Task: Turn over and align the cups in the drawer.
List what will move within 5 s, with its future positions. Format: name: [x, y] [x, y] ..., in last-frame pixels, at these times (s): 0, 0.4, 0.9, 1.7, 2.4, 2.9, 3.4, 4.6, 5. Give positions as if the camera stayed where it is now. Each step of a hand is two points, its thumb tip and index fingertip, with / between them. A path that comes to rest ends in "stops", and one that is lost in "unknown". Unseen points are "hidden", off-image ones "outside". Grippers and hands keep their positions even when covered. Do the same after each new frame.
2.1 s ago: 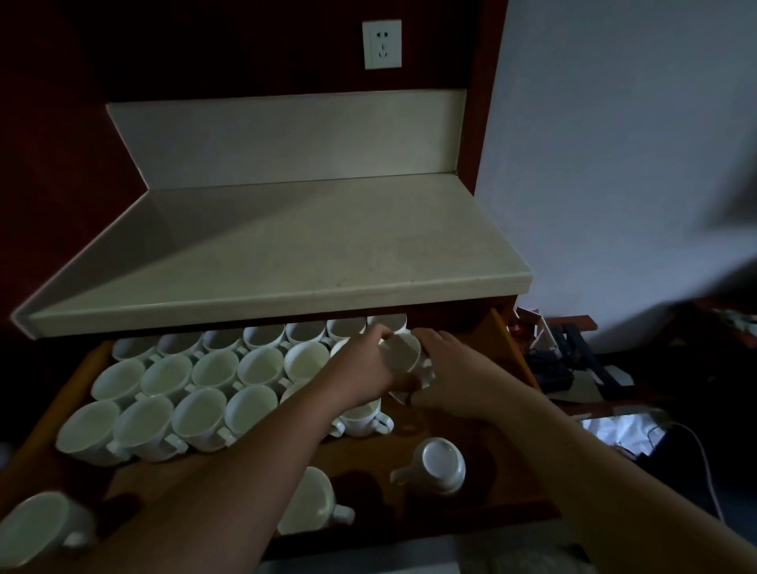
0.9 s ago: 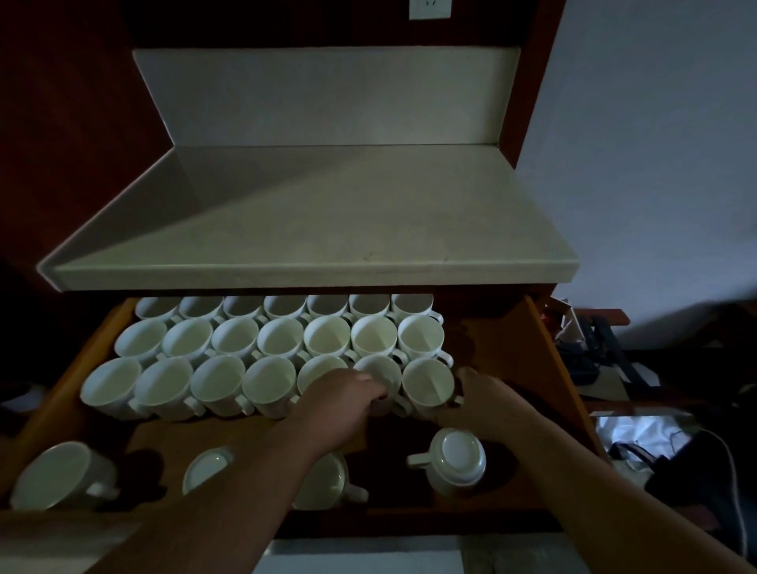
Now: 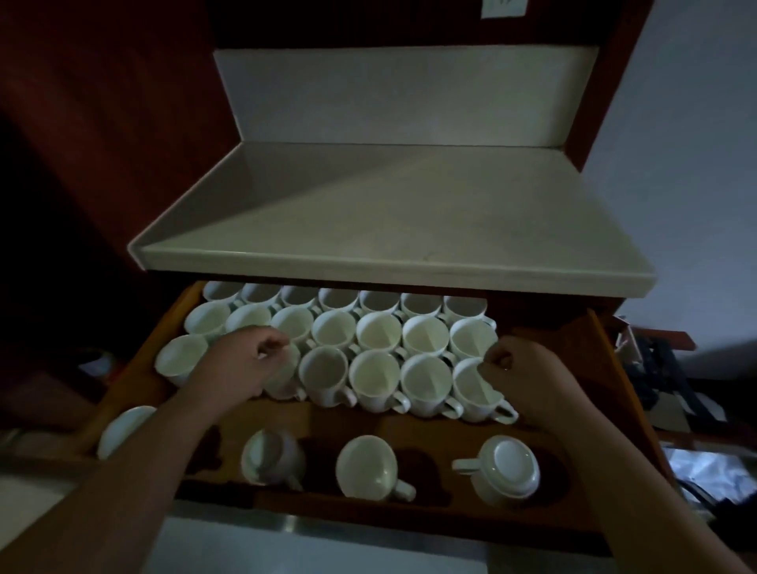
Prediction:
white ceramic cup: [125, 431] [125, 431] [125, 431] [125, 431] [125, 431] [125, 431] [125, 431] [150, 432] [157, 427]
white ceramic cup: [272, 458] [272, 458] [272, 458] [257, 458] [204, 373] [188, 339] [183, 364] [231, 430] [243, 433]
left hand: [286, 349]/[293, 340] [182, 388]/[197, 370] [186, 381]/[192, 374] [164, 465]/[173, 437] [147, 362]/[182, 345] [151, 339]/[190, 306] [166, 340]/[196, 344] [140, 440]/[181, 401] [138, 436]/[184, 391]
right hand: [482, 369]/[486, 368] [263, 404]/[286, 388] [225, 410]/[236, 416] [224, 476]/[254, 442] [191, 345]/[206, 351] [170, 308]/[164, 310] [148, 384]/[168, 305] [192, 469]/[234, 402] [209, 472]/[240, 414]

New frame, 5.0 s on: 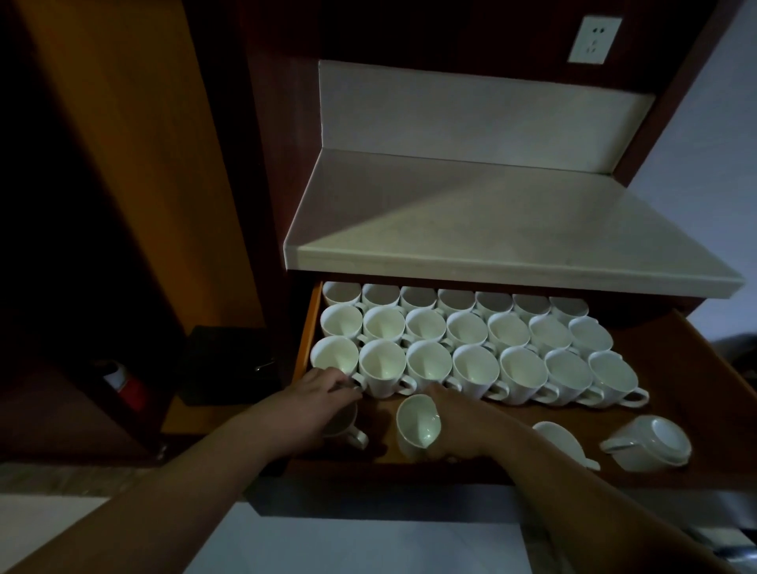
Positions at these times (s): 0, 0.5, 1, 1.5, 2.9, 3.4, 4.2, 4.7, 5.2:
white ceramic cup: [339, 424] [341, 416] [343, 409] [340, 407] [327, 405] stops
white ceramic cup: [420, 426] [390, 417] [388, 412] [383, 410] [395, 406] stops
white ceramic cup: [561, 445] [561, 445] [561, 445] [561, 445] [561, 445] [583, 460] [516, 441] stops
white ceramic cup: [652, 444] [652, 444] [652, 444] [652, 444] [652, 444] [655, 445] [588, 424] [564, 296] [581, 334]
left hand: [329, 433]/[368, 387] [344, 433]/[346, 424] [352, 443]/[343, 430] [334, 432]/[342, 426] [549, 422]/[540, 395] [611, 470]/[585, 443] [558, 423]/[527, 381] [583, 293]/[543, 270] [588, 352]/[563, 290]
right hand: [420, 461]/[419, 407] [382, 446]/[392, 391] [384, 442]/[388, 420] [375, 439]/[378, 417] [597, 398]/[602, 398] [665, 459]/[648, 416] [597, 426]/[580, 392] [595, 288]/[574, 295] [589, 353]/[563, 297]

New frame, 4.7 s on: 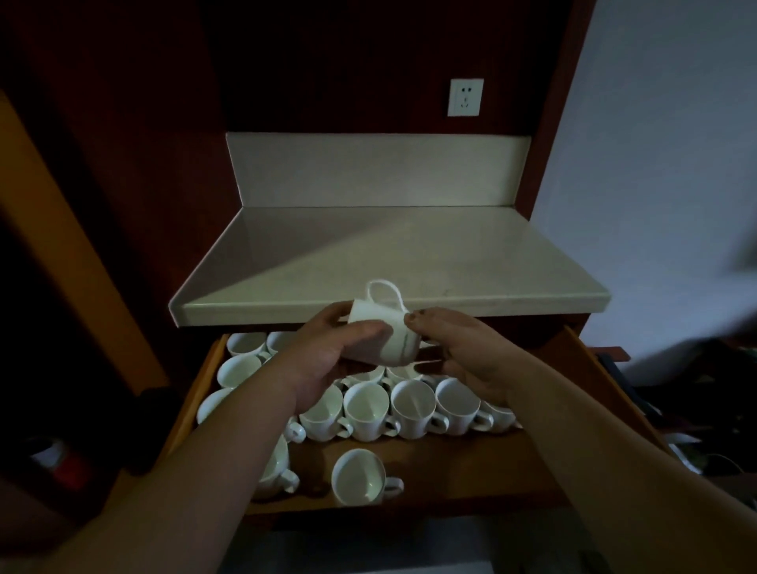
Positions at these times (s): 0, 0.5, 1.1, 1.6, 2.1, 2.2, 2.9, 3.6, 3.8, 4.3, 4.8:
white ceramic cup: [361, 477] [361, 477] [361, 477] [375, 474] [356, 465] [345, 462] [327, 460] [330, 460] [327, 455] [323, 453] [317, 454]
white ceramic cup: [382, 331] [400, 365] [428, 424] [426, 455] [427, 454] [426, 458] [412, 462] [379, 462] [369, 452] stops
left hand: [388, 327]/[374, 308] [409, 382]/[398, 324] [404, 411]/[387, 397] [381, 483]/[377, 451] [385, 475]/[369, 431] [374, 476]/[359, 430] [339, 471]/[325, 474] [318, 471]/[315, 475] [324, 479]/[316, 463] [323, 468]/[325, 462] [276, 481]/[271, 478]
right hand: [406, 321]/[400, 328] [392, 384]/[386, 331] [420, 437]/[429, 390] [421, 483]/[431, 420] [425, 487]/[435, 409] [424, 492]/[435, 412] [408, 498]/[414, 427] [375, 502]/[386, 468] [362, 488]/[379, 461] [362, 485]/[381, 467] [354, 484]/[377, 463]

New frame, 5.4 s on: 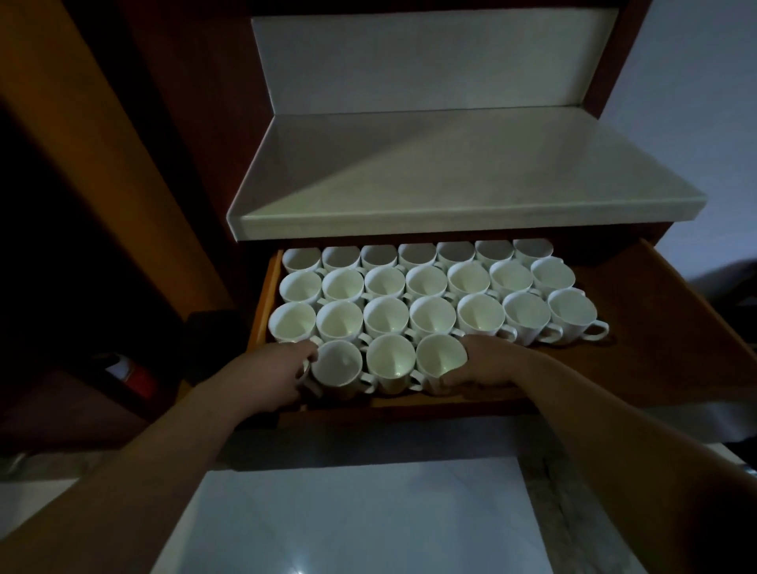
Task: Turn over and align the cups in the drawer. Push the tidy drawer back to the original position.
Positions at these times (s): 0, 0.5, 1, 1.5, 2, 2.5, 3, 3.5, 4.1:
white ceramic cup: [296, 369] [297, 368] [313, 259] [313, 259] [313, 259] [313, 259] [313, 259] [313, 259] hidden
white ceramic cup: [441, 361] [440, 360] [429, 256] [429, 256] [429, 256] [429, 256] [429, 256] [429, 256] hidden
wooden drawer: [479, 341] [479, 341] [485, 342] [485, 330] [471, 291] [460, 285] [465, 285] [465, 289] [455, 273]
left hand: [316, 394]/[320, 360] [313, 381]/[310, 347] [443, 419]/[399, 418] [438, 397]/[391, 395] [421, 320]/[383, 329] [411, 276]/[378, 286] [365, 289]/[321, 273] [379, 272]/[303, 281] [373, 249]/[306, 252]
right hand: [437, 388]/[441, 365] [435, 384]/[446, 365] [552, 400]/[566, 403] [538, 393]/[545, 369] [508, 316]/[516, 301] [490, 270]/[507, 273] [553, 275]/[581, 257] [530, 263]/[600, 262] [511, 242]/[575, 240]

